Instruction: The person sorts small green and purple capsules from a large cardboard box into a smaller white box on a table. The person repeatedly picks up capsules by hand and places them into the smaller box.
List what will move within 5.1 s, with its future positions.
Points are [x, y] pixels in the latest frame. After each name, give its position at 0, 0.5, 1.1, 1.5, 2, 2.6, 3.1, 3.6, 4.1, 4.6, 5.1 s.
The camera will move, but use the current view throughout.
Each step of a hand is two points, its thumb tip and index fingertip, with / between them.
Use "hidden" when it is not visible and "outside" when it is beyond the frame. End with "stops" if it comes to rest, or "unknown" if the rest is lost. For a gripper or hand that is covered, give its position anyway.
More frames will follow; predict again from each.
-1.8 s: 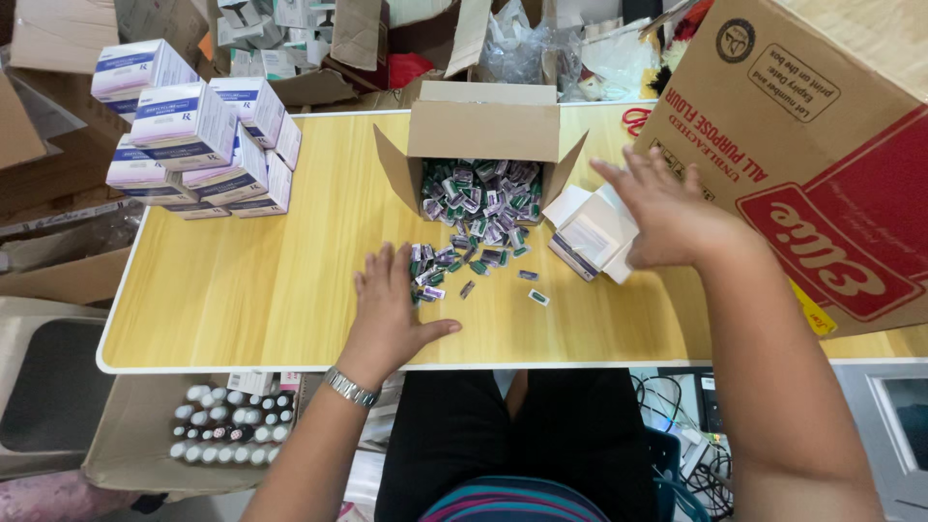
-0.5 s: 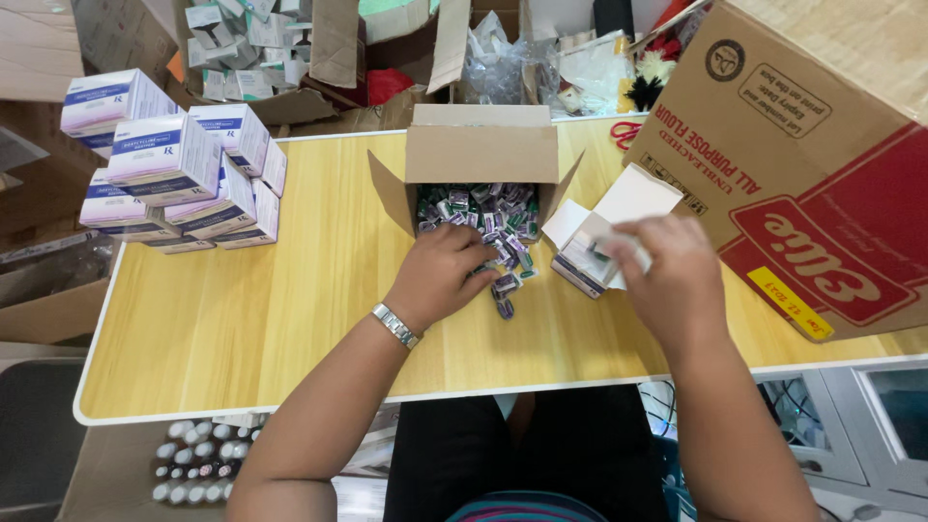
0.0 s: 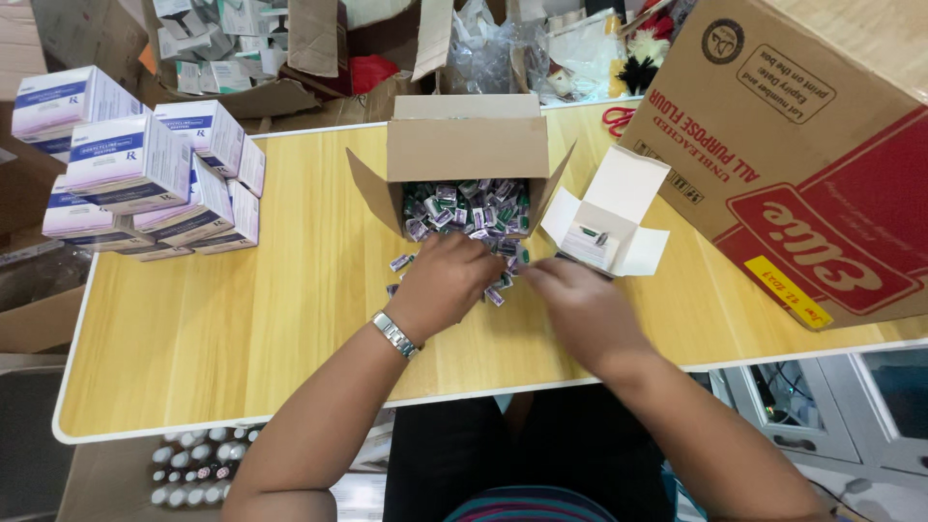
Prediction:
small white carton with open flaps: [597, 232] [597, 232] [597, 232] [597, 232] [597, 232] [597, 232] [600, 226] [608, 245] [601, 260] [604, 253] [607, 247]
left hand: [491, 279]/[499, 270] [476, 267]/[478, 264] [476, 255]/[471, 250] [476, 256]/[474, 236] [467, 246]/[466, 232] [466, 249]/[469, 235] [472, 252]/[470, 242] [471, 252]/[473, 241] [474, 254]/[474, 246] [476, 257]/[474, 244] [479, 269]/[473, 240]
right hand: [553, 295]/[524, 269] [517, 278]/[509, 269] [592, 231]/[593, 209] [520, 287]/[502, 273] [516, 269]/[512, 259] [567, 267]/[567, 261] [630, 212]/[628, 194] [601, 297]/[603, 288] [601, 308]/[598, 299] [606, 305]/[601, 295] [561, 283]/[569, 247]

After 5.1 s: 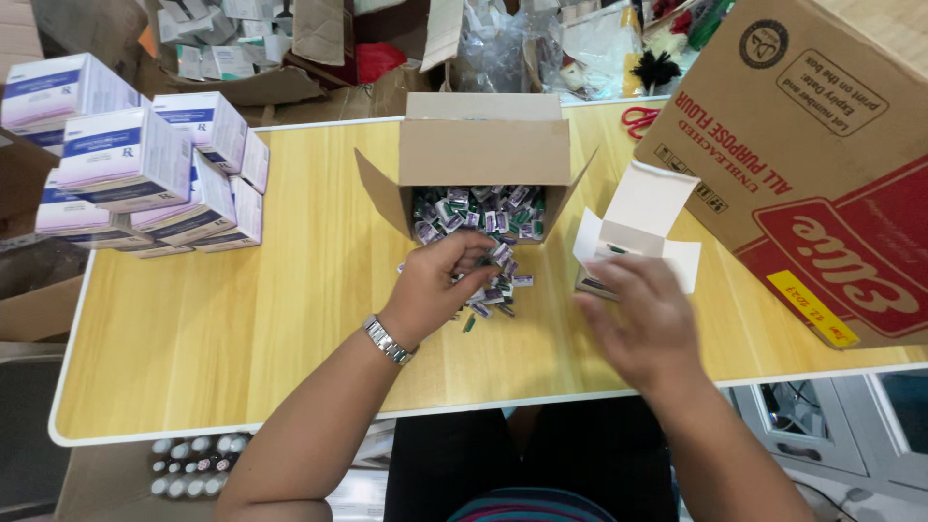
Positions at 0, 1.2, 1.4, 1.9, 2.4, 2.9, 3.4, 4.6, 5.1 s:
bunch of green and purple capsule packets: [487, 281] [477, 283] [468, 283] [463, 286] [478, 280] [463, 288] stops
left hand: [492, 276]/[487, 246] [463, 314]/[464, 277] [465, 290]/[472, 271] [470, 262]/[472, 245] [471, 268]/[469, 250] [457, 257]/[466, 244] [458, 282]/[456, 266] [457, 274]/[478, 254] [461, 274]/[468, 265]
right hand: [581, 296]/[592, 259] [518, 325]/[509, 296] [496, 299]/[489, 286] [493, 276]/[491, 239] [569, 256]/[579, 251] [494, 313]/[485, 304] [482, 300]/[480, 278] [490, 296]/[478, 278] [492, 266]/[490, 245]

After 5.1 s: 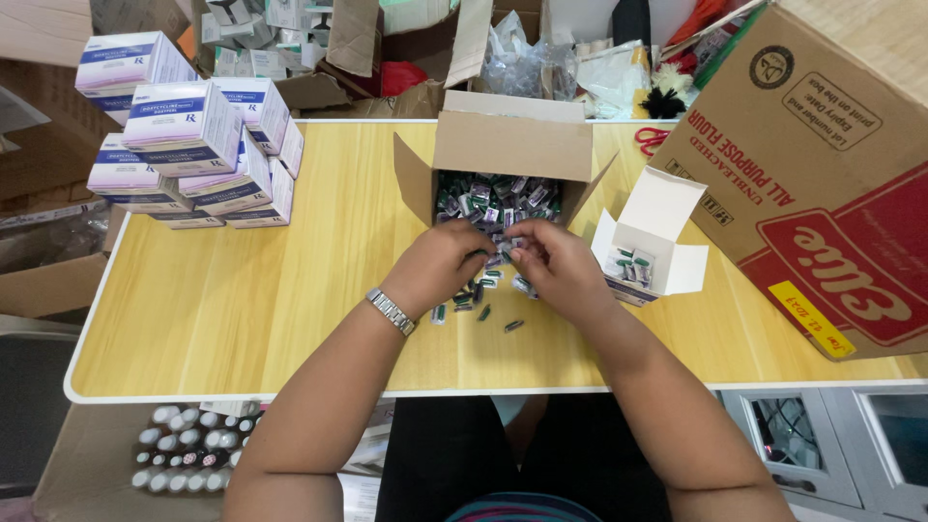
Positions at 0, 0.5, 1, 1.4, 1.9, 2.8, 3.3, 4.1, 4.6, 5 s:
green and purple capsule packet: [508, 246] [534, 245] hidden hidden hidden hidden hidden hidden hidden hidden
green and purple capsule packet: hidden hidden hidden hidden hidden [529, 239] [658, 228] hidden hidden hidden
left hand: [483, 260]/[490, 252] [489, 264]/[495, 252] [487, 237]/[492, 229] [492, 238]/[491, 225] [488, 266]/[485, 248] [487, 248]/[488, 240] [480, 239]/[484, 234] [492, 246]/[485, 234] [496, 252]/[484, 235] [492, 244]/[487, 240]
right hand: [513, 254]/[511, 235] [551, 249]/[543, 233] [550, 261]/[564, 218] [552, 237]/[556, 216] [542, 276]/[534, 249] [539, 230]/[541, 223] [655, 238]/[672, 230] [620, 239]/[623, 220] [509, 248]/[503, 240] [644, 251]/[667, 210]

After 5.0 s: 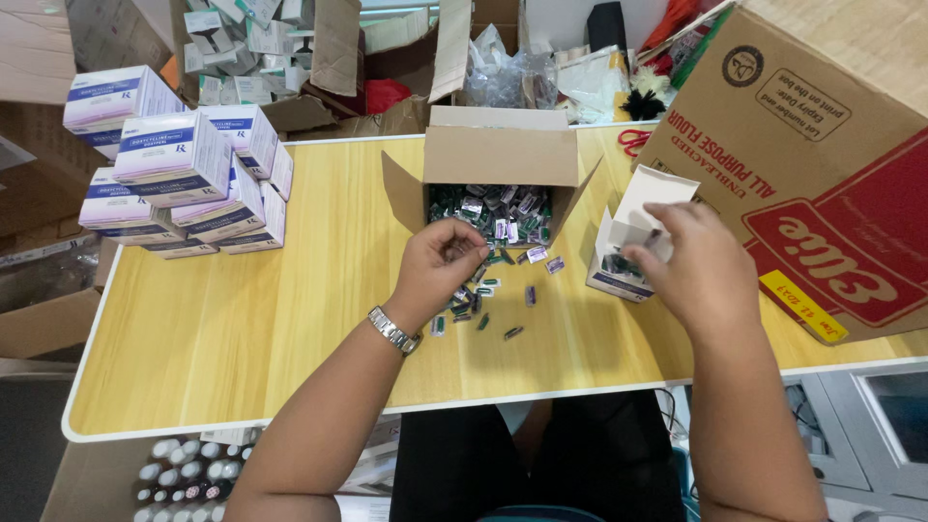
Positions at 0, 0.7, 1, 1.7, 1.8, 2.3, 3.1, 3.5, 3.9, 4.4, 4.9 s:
bunch of green and purple capsule packets: [473, 287] [473, 287] [473, 287] [473, 287] [473, 287] [453, 280] [463, 274] [463, 274] [463, 274] [461, 279] [485, 278]
dark green capsule packet: [513, 332] [513, 332] [513, 332] [507, 333] [504, 334] [481, 324] hidden hidden hidden hidden hidden
left hand: [485, 252]/[480, 249] [483, 252]/[480, 250] [483, 259]/[482, 253] [452, 246]/[450, 240] [446, 241]/[446, 234] [449, 227]/[398, 155] [412, 203]/[373, 161] [398, 194]/[358, 160] [372, 213]/[371, 208] [419, 334]/[431, 251] [478, 291]/[479, 260]
right hand: [633, 249]/[651, 209] [542, 275]/[531, 263] [583, 245]/[580, 230] [502, 358]/[506, 332] [502, 337]/[506, 328] [442, 226]/[438, 175] [507, 237]/[501, 225] [502, 242]/[499, 228] [500, 245]/[494, 230] [496, 274]/[504, 219] [500, 276]/[495, 232]

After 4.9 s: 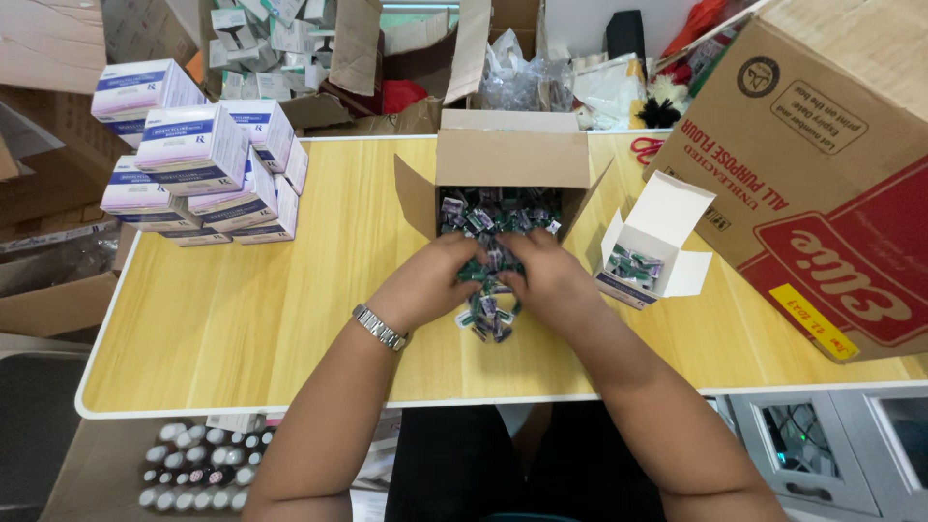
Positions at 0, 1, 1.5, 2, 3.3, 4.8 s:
bunch of green and purple capsule packets: [489, 278] [495, 289] [494, 291] [497, 294] [503, 287] [510, 289]
left hand: [481, 291]/[483, 261] [483, 282]/[501, 271] [477, 267]/[488, 258] [482, 270]/[491, 251] [479, 248]/[484, 239] [497, 325]/[500, 290]
right hand: [503, 278]/[500, 234] [508, 269]/[503, 240] [520, 249]/[511, 233] [510, 277]/[515, 261] [646, 237]/[637, 229] [540, 309]/[531, 284]

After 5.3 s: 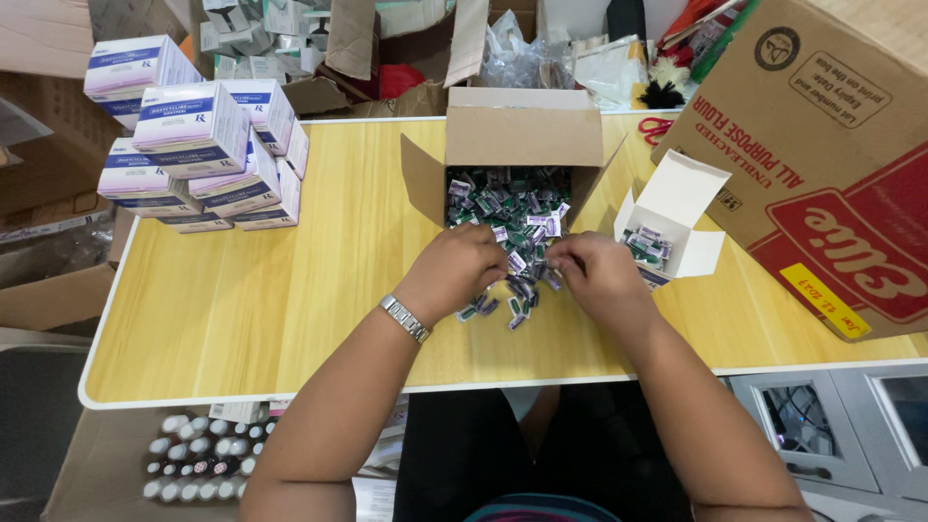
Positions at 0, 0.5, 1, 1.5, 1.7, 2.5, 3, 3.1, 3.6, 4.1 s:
left hand: [503, 278]/[500, 270] [505, 271]/[496, 266] [503, 250]/[497, 246] [501, 251]/[495, 246] [500, 250]/[494, 246] [495, 239]/[493, 235] [498, 250]/[496, 245] [498, 248]/[494, 243] [500, 246]/[496, 242] [504, 258]/[499, 240]
right hand: [554, 264]/[552, 255] [553, 281]/[556, 271] [593, 245]/[596, 221] [550, 264]/[545, 239] [554, 261]/[551, 239] [656, 238]/[664, 215] [534, 262]/[530, 244] [535, 256]/[535, 241] [527, 251]/[527, 238] [668, 198]/[685, 192]

